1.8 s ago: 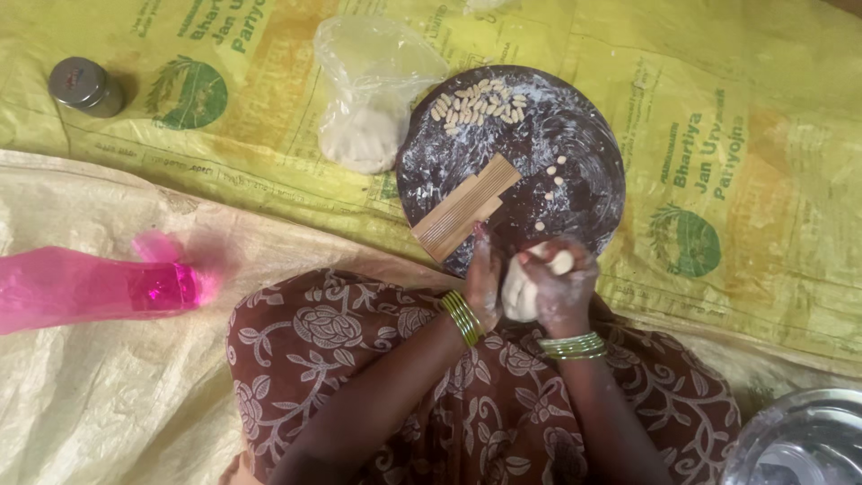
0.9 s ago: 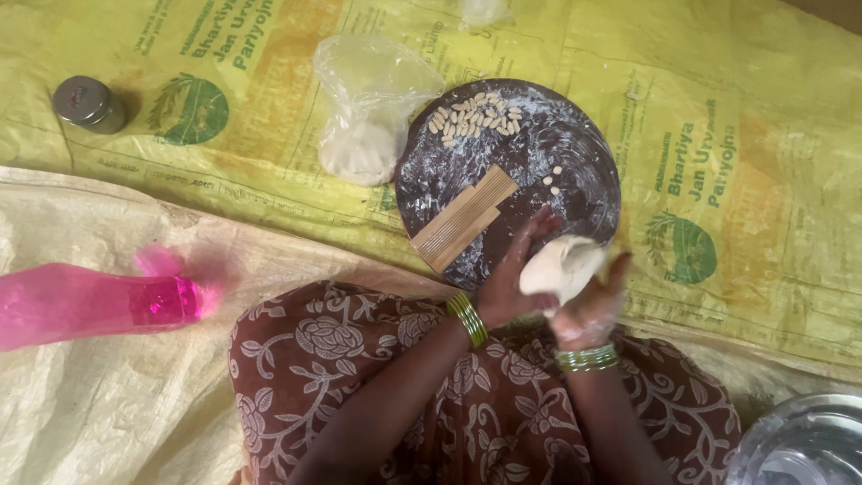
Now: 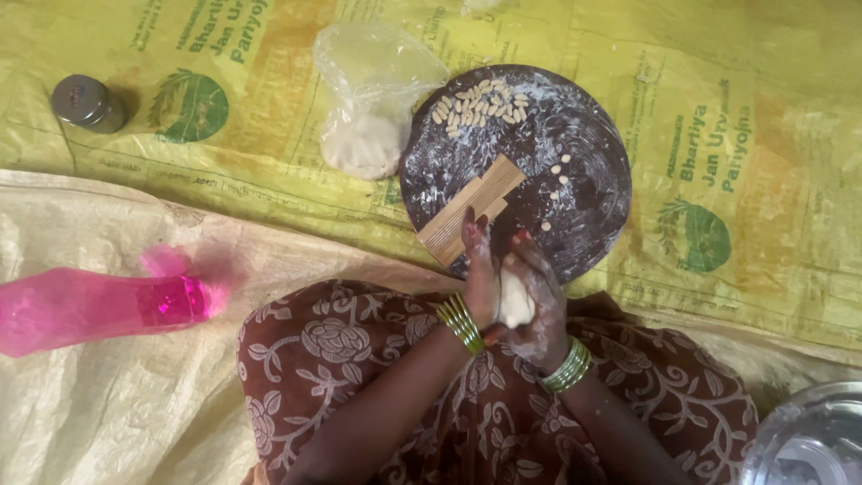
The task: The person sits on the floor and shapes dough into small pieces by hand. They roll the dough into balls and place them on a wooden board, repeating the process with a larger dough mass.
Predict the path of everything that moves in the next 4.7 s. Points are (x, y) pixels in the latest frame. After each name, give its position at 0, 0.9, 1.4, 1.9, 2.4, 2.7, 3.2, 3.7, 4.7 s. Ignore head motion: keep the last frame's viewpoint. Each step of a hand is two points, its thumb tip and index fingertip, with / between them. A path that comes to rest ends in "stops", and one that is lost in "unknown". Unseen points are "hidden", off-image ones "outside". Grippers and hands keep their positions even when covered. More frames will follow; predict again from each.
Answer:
large white dough lump: (515, 298) (526, 302) (518, 238) (538, 280) (522, 297) (513, 326) (527, 339) (590, 295) (536, 267)
left hand: (463, 233)/(506, 219) (470, 234)/(492, 218) (506, 224)/(514, 224) (502, 234)/(564, 239) (492, 241)/(530, 240) (512, 271)/(478, 232) (501, 313)/(509, 250) (539, 277)/(535, 253) (562, 309)/(547, 229)
right hand: (492, 331)/(507, 263) (535, 303)/(545, 270) (562, 298)/(548, 270) (592, 242)/(582, 231) (527, 309)/(526, 248) (474, 360)/(486, 295) (521, 326)/(521, 311) (662, 255)/(620, 259) (579, 306)/(570, 276)

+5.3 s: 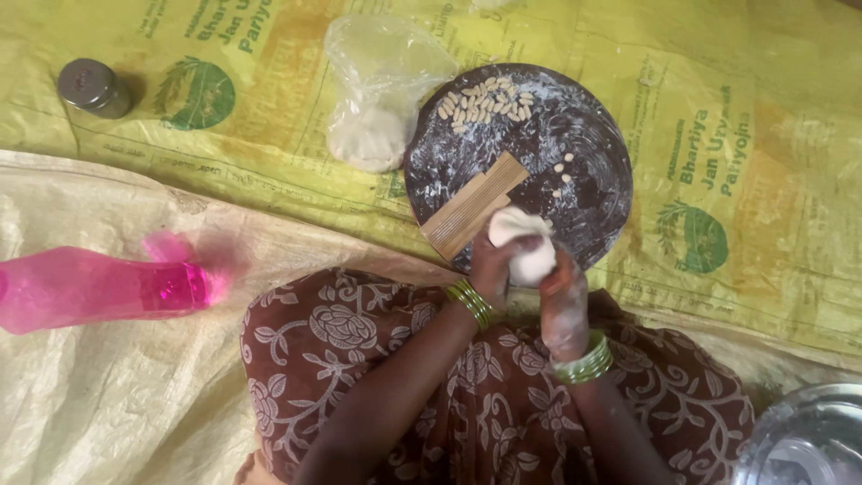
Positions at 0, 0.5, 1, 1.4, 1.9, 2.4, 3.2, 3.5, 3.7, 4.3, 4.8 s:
large white dough lump: (523, 244) (554, 289) (529, 286) (521, 299) (581, 290) (548, 278) (526, 282) (518, 290) (516, 283) (544, 276) (531, 230)
left hand: (537, 240)/(527, 212) (550, 273)/(571, 247) (513, 238)/(483, 206) (484, 223)/(470, 213) (582, 322)/(597, 269) (576, 265)/(572, 257) (536, 234)/(550, 249) (494, 226)/(537, 249) (490, 230)/(513, 226) (483, 213)/(507, 195) (517, 219)/(506, 203)
right hand: (560, 273)/(543, 235) (630, 236)/(567, 213) (511, 318)/(543, 260) (520, 283)/(521, 256) (597, 240)/(568, 240) (539, 262)/(550, 254) (514, 289)/(532, 235) (531, 254)/(528, 247) (525, 247)/(525, 251) (580, 228)/(557, 235) (527, 288)/(519, 280)

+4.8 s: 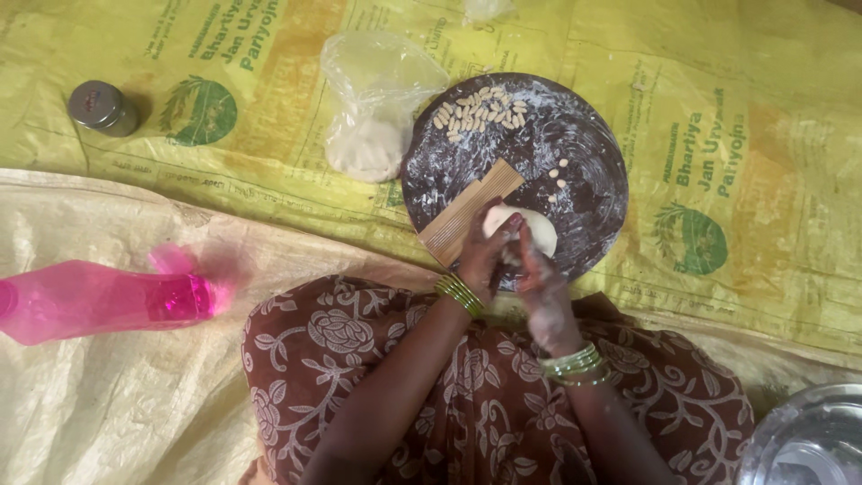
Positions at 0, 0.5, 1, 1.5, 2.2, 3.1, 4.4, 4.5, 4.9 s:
large white dough lump: (523, 229) (538, 251) (549, 277) (535, 280) (631, 210) (605, 194) (621, 216) (619, 217) (616, 182)
left hand: (510, 219)/(500, 204) (502, 216)/(535, 227) (569, 283)/(544, 217) (446, 231)/(493, 203) (550, 273)/(533, 249) (535, 301)/(522, 289) (548, 287)/(508, 257) (546, 287)/(509, 258) (552, 307)/(528, 285)
right hand: (518, 285)/(511, 278) (561, 259)/(572, 220) (548, 275)/(537, 243) (524, 278)/(532, 243) (622, 203)/(644, 194) (595, 173)/(616, 175) (586, 232)/(598, 228) (620, 221)/(618, 228) (597, 174)/(624, 176)

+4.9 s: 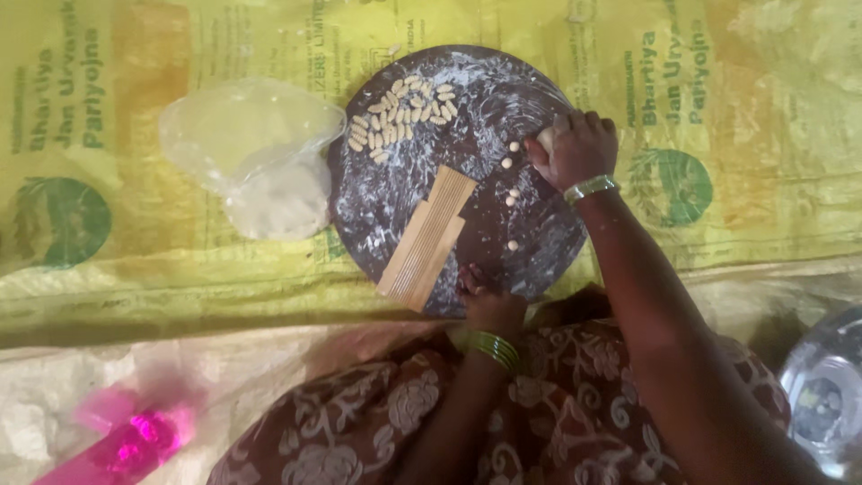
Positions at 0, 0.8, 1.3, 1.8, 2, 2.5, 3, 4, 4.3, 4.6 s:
large white dough lump: (555, 140) (559, 176) (558, 163) (551, 125) (541, 146) (541, 157) (551, 121) (533, 158) (539, 122) (547, 119)
left hand: (523, 293)/(492, 275) (517, 299)/(499, 287) (521, 275)/(508, 252) (519, 282)/(504, 254) (507, 275)/(496, 253) (507, 272)/(501, 252) (520, 286)/(500, 259) (511, 278)/(502, 252) (511, 274)/(499, 244) (520, 278)/(500, 248)
right hand: (531, 137)/(562, 129) (537, 191)/(550, 150) (550, 153)/(564, 114) (555, 63)/(591, 42) (548, 124)/(564, 90) (541, 148)/(556, 121) (546, 51)/(576, 37) (535, 145)/(561, 121) (546, 82)/(570, 64) (525, 74)/(565, 39)

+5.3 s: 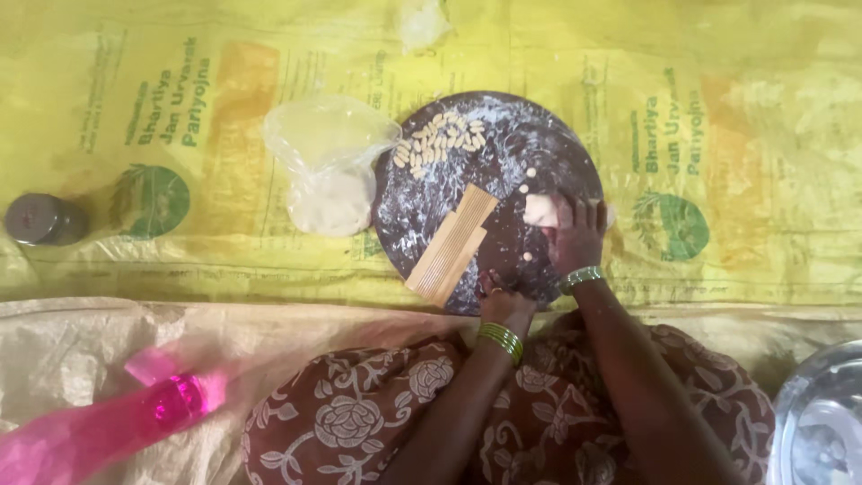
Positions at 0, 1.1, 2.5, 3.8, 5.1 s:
large white dough lump: (555, 212) (574, 231) (534, 156) stops
small dough ball: (531, 172) hidden hidden (541, 222) (562, 236)
left hand: (534, 296)/(512, 286) (524, 250)/(518, 233) (478, 237)/(471, 236) (466, 263)/(456, 239) (437, 264)/(395, 249)
right hand: (541, 228)/(556, 197) (573, 224)/(570, 209) (525, 180)/(522, 149) (533, 224)/(527, 217) (561, 241)/(560, 232)

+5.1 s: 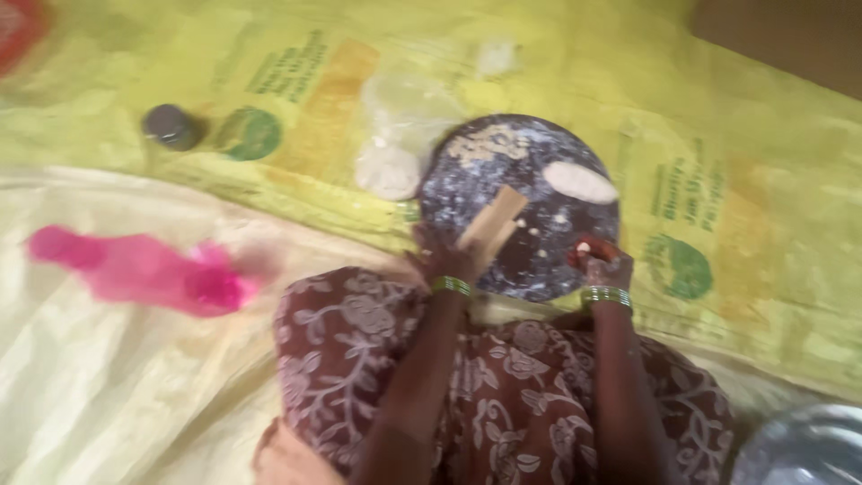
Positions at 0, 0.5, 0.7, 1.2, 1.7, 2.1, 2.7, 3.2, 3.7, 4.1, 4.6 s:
ridged wooden board: (490, 229) (490, 229) (490, 229) (490, 229) (490, 229) (490, 229) (469, 214) (466, 212) (481, 208) (479, 206) (492, 195)
small dough ball: (583, 248) (592, 254) (586, 241) (588, 221) (566, 223) (542, 239) (535, 242) (529, 246) hidden hidden hidden
left hand: (474, 241)/(442, 225) (520, 308)/(495, 273) (531, 326)/(508, 288) (525, 335)/(506, 293) (508, 308)/(491, 268) (515, 309)/(505, 266) (443, 247)/(432, 218) (446, 248)/(428, 221) (460, 235)/(446, 207) (488, 241)/(452, 231) (492, 243)/(470, 237)
right hand: (582, 248)/(582, 241) (586, 249)/(586, 241) (585, 240)/(587, 232) (587, 214)/(586, 207) (564, 221)/(562, 221) (543, 234)/(542, 228) (535, 241)/(530, 236) (528, 252)/(527, 244) (539, 244)/(542, 242) stops

